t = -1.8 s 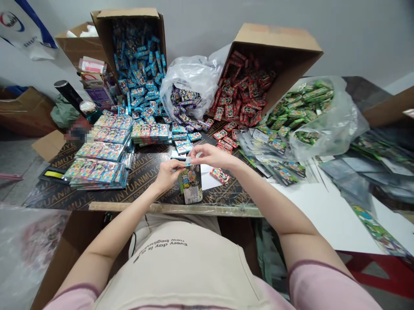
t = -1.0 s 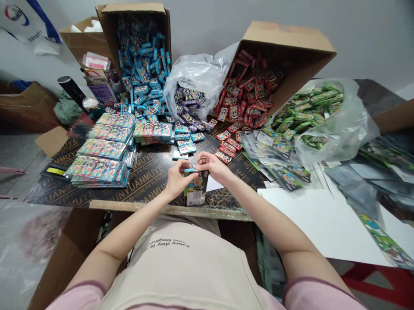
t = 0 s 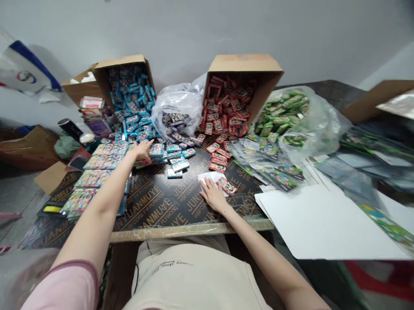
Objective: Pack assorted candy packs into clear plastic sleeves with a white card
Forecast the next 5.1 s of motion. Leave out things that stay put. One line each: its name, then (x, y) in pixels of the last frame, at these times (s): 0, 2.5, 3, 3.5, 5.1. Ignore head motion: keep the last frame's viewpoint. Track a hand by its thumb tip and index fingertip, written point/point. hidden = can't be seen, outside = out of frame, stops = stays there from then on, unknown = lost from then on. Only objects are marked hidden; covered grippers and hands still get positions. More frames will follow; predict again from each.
green printed display box: (323, 222) hidden (244, 162) (185, 194) (170, 216)

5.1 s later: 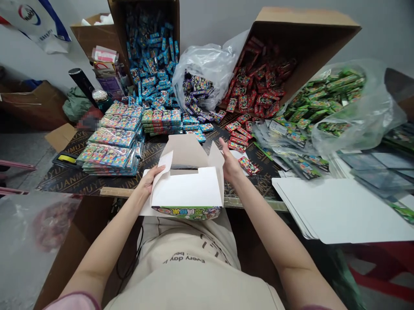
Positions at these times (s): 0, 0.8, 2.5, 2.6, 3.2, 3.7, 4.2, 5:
green printed display box: (188, 183) (189, 188) (223, 218) (251, 226) (209, 174) (204, 168) stops
stack of filled candy sleeves: (105, 158) (105, 158) (105, 158) (105, 158) (105, 158) (105, 158) (105, 158) (116, 171)
left hand: (168, 167)/(168, 166) (170, 174)/(164, 159) (228, 238)/(226, 223) (261, 279)/(269, 261) (216, 204)/(215, 192) (71, 165)/(76, 172) (75, 162)/(93, 172) (103, 176)/(106, 172)
right hand: (223, 145)/(216, 137) (200, 168)/(197, 155) (229, 156)/(214, 155) unknown

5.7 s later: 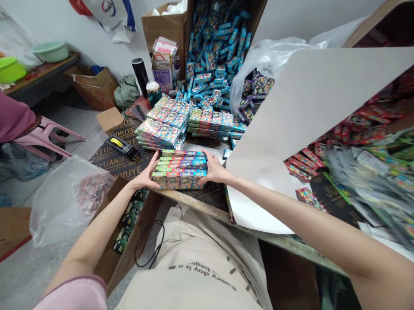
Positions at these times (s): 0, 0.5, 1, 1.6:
stack of filled candy sleeves: (180, 170) (189, 172) (204, 169) (275, 191)
left hand: (163, 186)/(158, 151) (180, 193)/(173, 153) unknown
right hand: (197, 184)/(201, 149) (194, 191)/(187, 154) (200, 187)/(203, 145) (261, 201)/(263, 169)

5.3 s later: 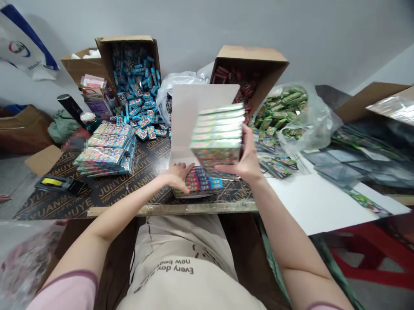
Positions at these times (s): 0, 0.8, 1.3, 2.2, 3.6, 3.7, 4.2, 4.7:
green printed display box: (197, 177) (197, 177) (197, 177) (180, 169) (181, 172) (180, 174) (181, 171) (174, 185)
stack of filled candy sleeves: (201, 182) (201, 182) (201, 182) (183, 177) hidden hidden hidden hidden
stack of filled candy sleeves: hidden (192, 163) (194, 161) (179, 158) hidden hidden hidden hidden
left hand: (188, 195)/(194, 164) (180, 178)/(182, 148) (185, 165)/(183, 148) unknown

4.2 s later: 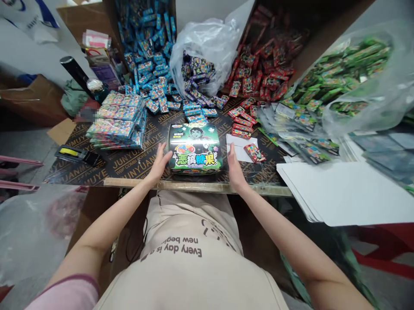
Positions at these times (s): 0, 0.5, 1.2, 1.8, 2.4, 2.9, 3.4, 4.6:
green printed display box: (195, 149) (187, 163) (189, 160) (189, 160) (189, 160) (189, 160) (187, 161) (184, 163)
piece of clear tape: hidden hidden hidden (88, 159) (103, 172) (188, 213) (189, 194) hidden
right hand: (224, 156)/(216, 145) (207, 179)/(220, 156) (82, 155)/(85, 153) (86, 158)/(90, 161) (105, 170)/(110, 175) (188, 217)/(189, 218) (191, 199)/(193, 200) (203, 171)/(209, 155)

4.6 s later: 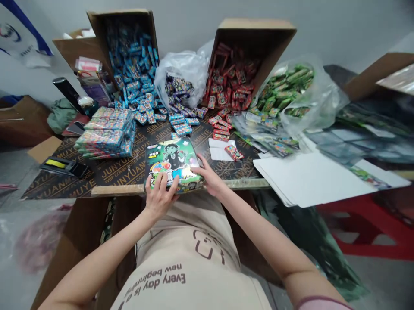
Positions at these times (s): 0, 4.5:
flat printed box blank: (320, 178) outside
left hand: (176, 192)/(179, 178) (197, 142)/(195, 137)
right hand: (190, 167)/(195, 154) outside

